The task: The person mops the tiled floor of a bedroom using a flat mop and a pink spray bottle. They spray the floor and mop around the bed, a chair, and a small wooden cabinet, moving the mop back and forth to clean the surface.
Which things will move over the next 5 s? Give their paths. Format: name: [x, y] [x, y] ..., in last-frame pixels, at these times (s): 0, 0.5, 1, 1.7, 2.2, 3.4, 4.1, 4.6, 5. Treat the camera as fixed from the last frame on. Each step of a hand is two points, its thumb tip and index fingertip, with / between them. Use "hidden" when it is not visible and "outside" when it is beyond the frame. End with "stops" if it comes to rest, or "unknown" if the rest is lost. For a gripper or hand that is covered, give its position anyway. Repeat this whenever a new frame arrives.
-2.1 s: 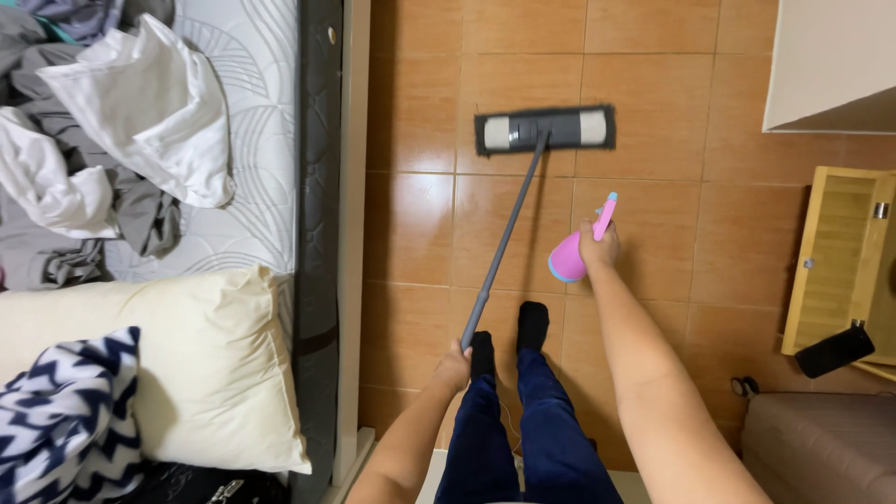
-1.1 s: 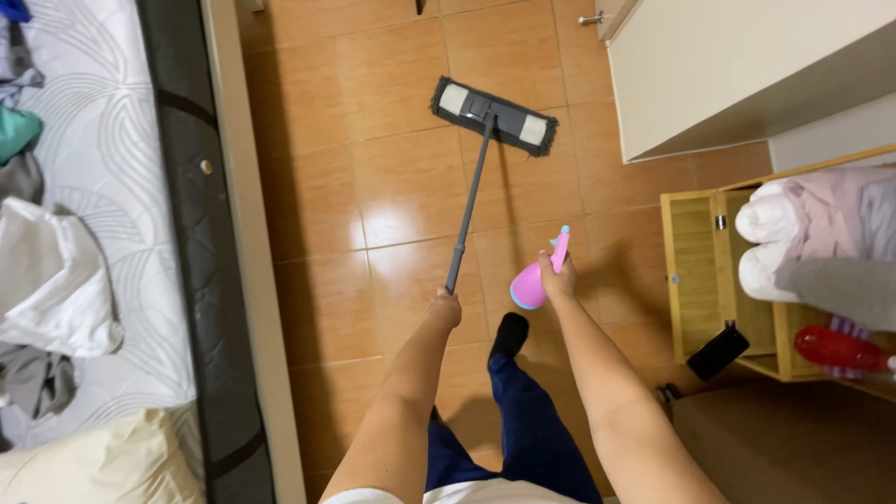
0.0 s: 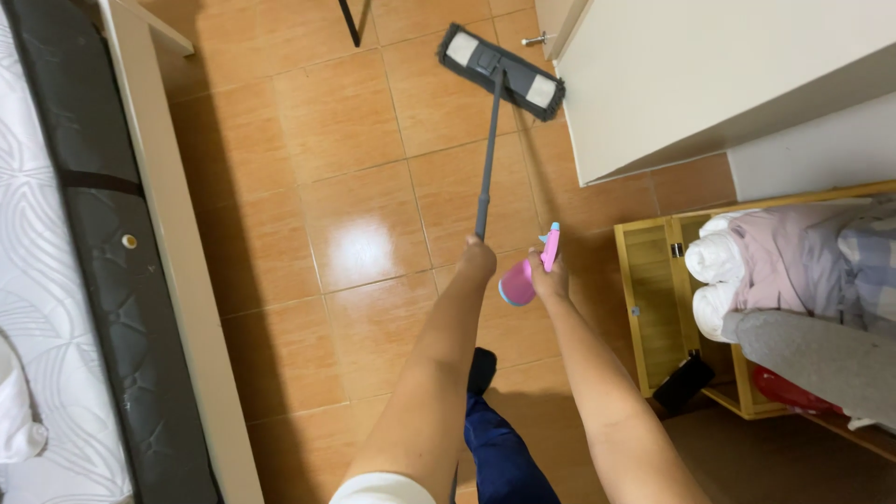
gray flat mop: [500, 76] [521, 130] [536, 104] [430, 268] [386, 297] [600, 275] [499, 321] [424, 377] [491, 368]
pink spray bottle: [526, 274] [521, 293] [522, 312] [376, 369] [373, 420] [509, 428] [422, 430] [371, 474] outside
left hand: [483, 250]/[474, 242] [450, 315]/[435, 298] [449, 250]/[441, 226] [272, 374]/[278, 357] [242, 376]/[243, 365] [459, 347]/[459, 333] [320, 406]/[328, 380] [217, 468]/[232, 435] [309, 442]/[318, 411]
right hand: [531, 250]/[541, 246] [527, 265]/[540, 253] [529, 289]/[546, 279] [389, 347]/[411, 341] [382, 397]/[411, 386] [528, 411]/[546, 409] [440, 416]/[459, 415] [391, 461]/[414, 456] [421, 500]/[442, 496]

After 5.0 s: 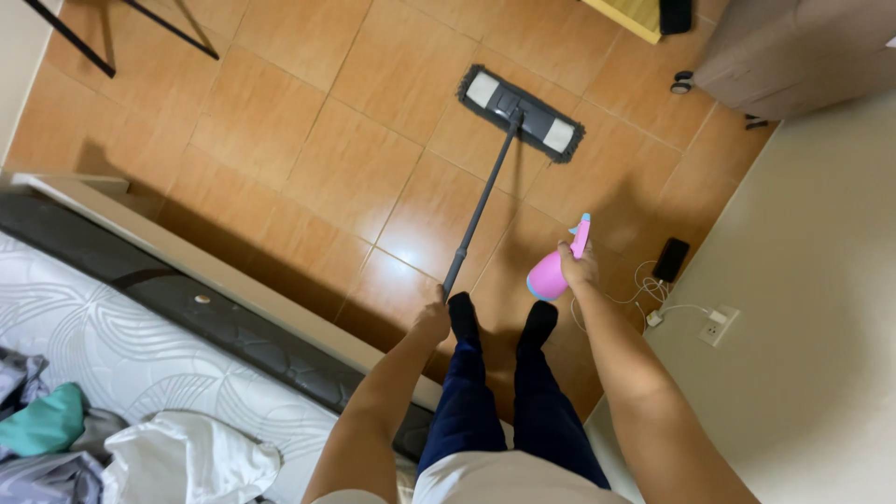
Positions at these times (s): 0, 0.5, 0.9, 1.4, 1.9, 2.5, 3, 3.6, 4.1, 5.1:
gray flat mop: [517, 118] [575, 38] [587, 14] [600, 73] [641, 55] [645, 50] [588, 177] [581, 225] [660, 177] [730, 157]
pink spray bottle: [556, 267] [592, 245] [585, 238] [598, 248] [619, 236] [630, 277] [566, 303] [590, 344] [639, 316] [664, 297]
left hand: [450, 307]/[435, 284] [522, 213]/[514, 206] [541, 158]/[532, 152] [497, 255]/[489, 238] [567, 233]/[555, 215] [554, 207]/[544, 186] [463, 316]/[460, 293] [454, 339]/[454, 315] [531, 300]/[529, 277] [579, 271]/[576, 248]
right hand: [559, 242]/[575, 231] [596, 220]/[610, 207] [589, 213]/[602, 205] [604, 223]/[617, 213] [629, 212]/[637, 201] [641, 252]/[659, 243] [585, 281]/[598, 281] [604, 316]/[630, 302] [659, 292]/[676, 283] [685, 273]/[709, 268]

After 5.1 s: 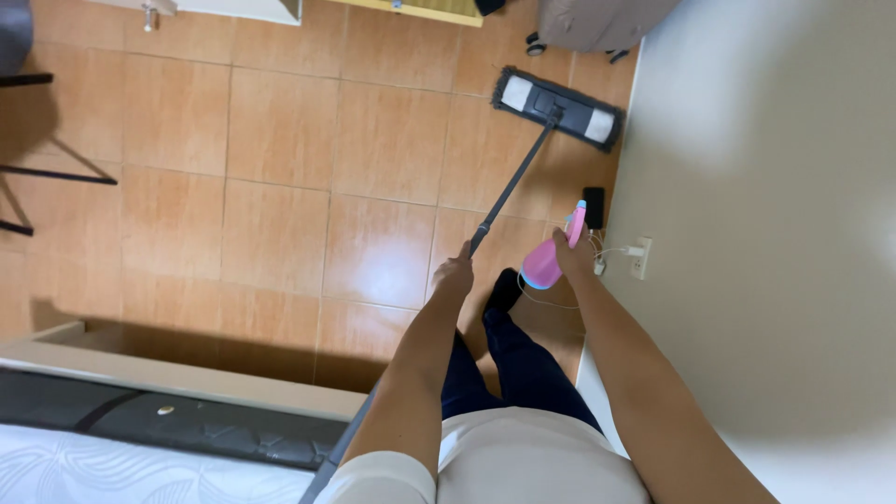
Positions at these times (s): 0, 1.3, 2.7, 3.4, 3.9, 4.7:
gray flat mop: [556, 113] [280, 280] [132, 267] [246, 358] [352, 321] [352, 370]
pink spray bottle: [549, 256] [403, 286] [265, 268] [288, 239] [369, 234] [361, 250]
left hand: [472, 259]/[465, 239] [370, 410]/[354, 401] [259, 303]/[258, 302] [387, 292]/[387, 306] [478, 187]/[479, 207] [418, 235]/[427, 248]
right hand: [556, 229]/[578, 216] [377, 274]/[374, 247] [240, 273]/[229, 257] [280, 262]/[269, 268] [365, 258]/[354, 269] [362, 274]/[350, 290]

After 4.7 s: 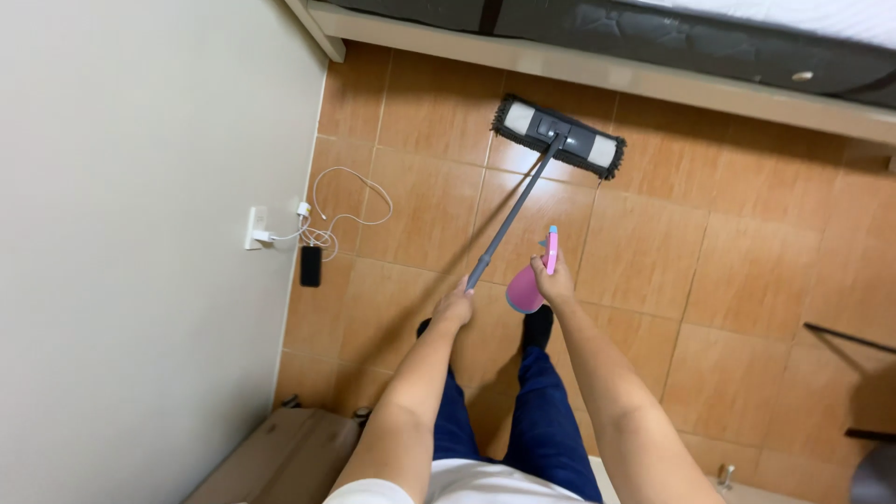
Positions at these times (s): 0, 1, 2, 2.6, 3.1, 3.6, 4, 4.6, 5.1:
gray flat mop: [557, 140] [475, 190] [430, 81] [441, 157] [419, 146] [363, 111] [376, 119] [453, 205] [413, 327]
pink spray bottle: [531, 281] [529, 280] [497, 207] [562, 216] [531, 224] [505, 206] [506, 209] [569, 234] [557, 299]
left hand: [470, 289]/[464, 272] [468, 397]/[452, 379] [459, 222]/[451, 218] [538, 319]/[517, 308] [520, 289]/[502, 281] [440, 236]/[427, 229] [478, 239]/[460, 231] [586, 327]/[569, 323] [559, 409]/[544, 410]
right hand: [532, 257]/[548, 236] [516, 260]/[518, 238] [485, 187]/[485, 161] [541, 205]/[532, 185] [510, 211]/[498, 187] [488, 191]/[479, 167] [488, 195]/[479, 170] [544, 231]/[529, 215] [531, 298]/[512, 281]

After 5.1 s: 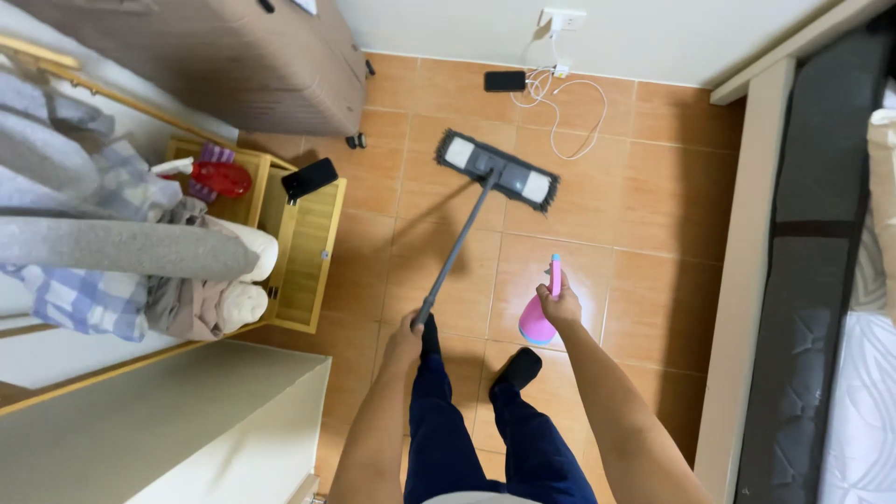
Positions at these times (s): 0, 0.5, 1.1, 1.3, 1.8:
gray flat mop: [494, 174] [408, 105] [395, 56] [395, 58] [385, 143]
pink spray bottle: [539, 312] [453, 248] [433, 200] [434, 195] [424, 248]
left hand: [421, 325]/[414, 311] [361, 245]/[356, 237] [338, 173]/[341, 172] [351, 184]/[356, 179] [338, 243]/[340, 244]
right hand: [540, 286]/[552, 268] [453, 223]/[468, 201] [427, 174]/[437, 155] [431, 169]/[444, 148] [421, 222]/[430, 200]

